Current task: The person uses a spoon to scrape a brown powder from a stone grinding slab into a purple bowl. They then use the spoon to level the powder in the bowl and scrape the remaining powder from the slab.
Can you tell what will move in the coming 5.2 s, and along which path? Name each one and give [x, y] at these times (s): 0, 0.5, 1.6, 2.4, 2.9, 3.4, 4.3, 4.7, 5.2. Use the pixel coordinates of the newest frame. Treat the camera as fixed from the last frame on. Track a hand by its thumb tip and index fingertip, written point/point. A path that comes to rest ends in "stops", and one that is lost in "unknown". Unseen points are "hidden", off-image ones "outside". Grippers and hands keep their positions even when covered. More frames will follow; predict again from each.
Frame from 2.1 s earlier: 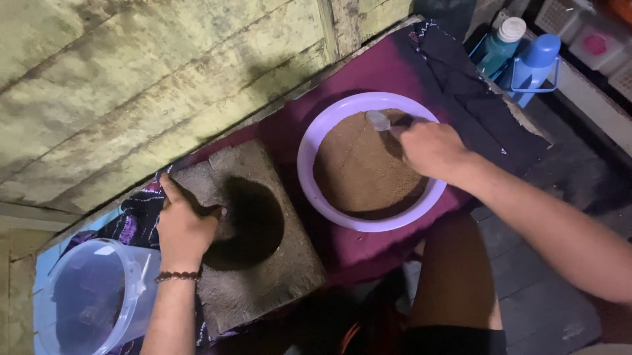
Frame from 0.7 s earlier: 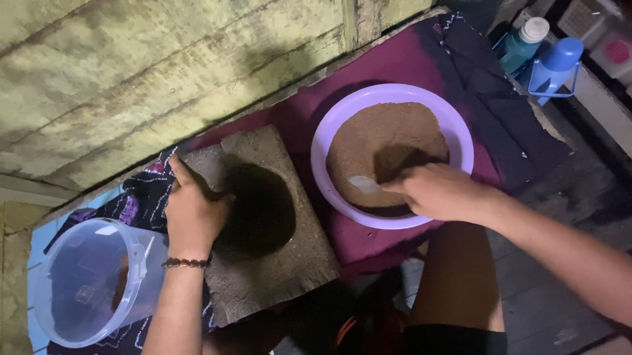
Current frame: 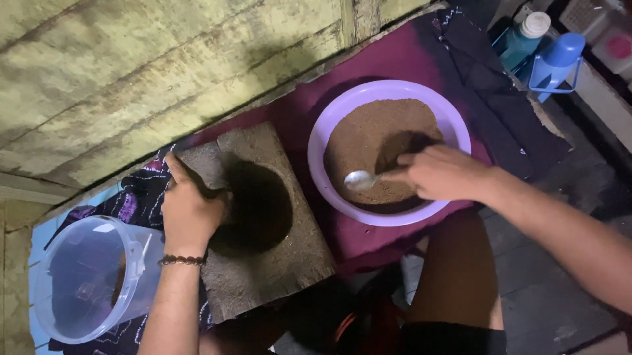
metal spoon: [379, 178] [400, 138] [409, 154] [410, 138] [461, 107] [320, 155] [246, 186] [269, 189] [256, 185]
left hand: [225, 197]/[169, 157] [225, 198]/[167, 158] [227, 198]/[164, 155] [221, 199]/[165, 155] [215, 199]/[169, 159] [240, 198]/[166, 158] [213, 187]/[163, 161] [215, 193]/[164, 161] [212, 197]/[161, 161]
right hand: [425, 180]/[429, 180] [432, 166]/[441, 162] [449, 174]/[411, 150] [451, 171]/[423, 137] [489, 108]/[489, 106] [343, 167]/[346, 161] [261, 187]/[258, 186] [292, 178]/[274, 178] [279, 188]/[272, 188]

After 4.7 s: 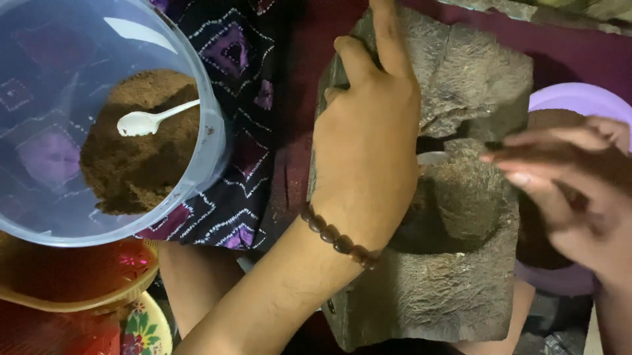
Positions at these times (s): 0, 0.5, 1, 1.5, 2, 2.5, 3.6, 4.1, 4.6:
metal spoon: [452, 158] [445, 144] [435, 164] [455, 179] [455, 190] [462, 174] [447, 202] [444, 193] [451, 194]
left hand: [365, 107]/outside [361, 111]/outside [359, 113]/outside [363, 134]/outside [363, 129]/outside [365, 128]/outside [365, 125]/outside [365, 123]/outside [369, 121]/outside
right hand: [514, 174]/[494, 158] [492, 179]/[481, 171] [462, 191]/[451, 177] [480, 222]/[473, 203] [490, 221]/[482, 202] [491, 192]/[484, 183] [468, 240]/[457, 228] [458, 227]/[450, 219] [459, 221]/[459, 211]

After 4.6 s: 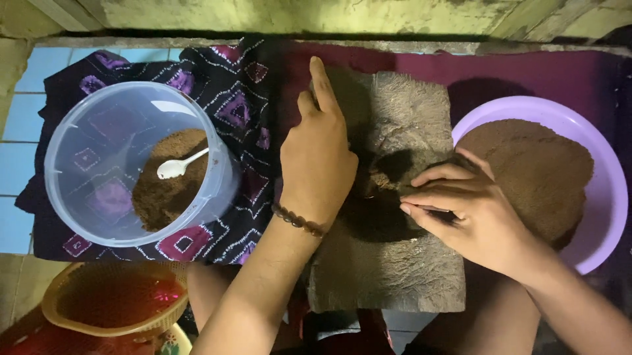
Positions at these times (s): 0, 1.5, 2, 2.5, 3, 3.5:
metal spoon: [398, 193] [572, 224] [552, 213] [546, 204] [527, 207] [520, 196]
left hand: [329, 146]/[314, 63] [344, 145]/[312, 59] [337, 147]/[299, 61] [339, 148]/[305, 62] [349, 149]/[315, 63] [348, 151]/[314, 65]
right hand: [408, 214]/[405, 205] [596, 245]/[600, 237] [570, 239]/[567, 232] [572, 226]/[576, 216] [555, 238]/[539, 224] [546, 233]/[515, 207]

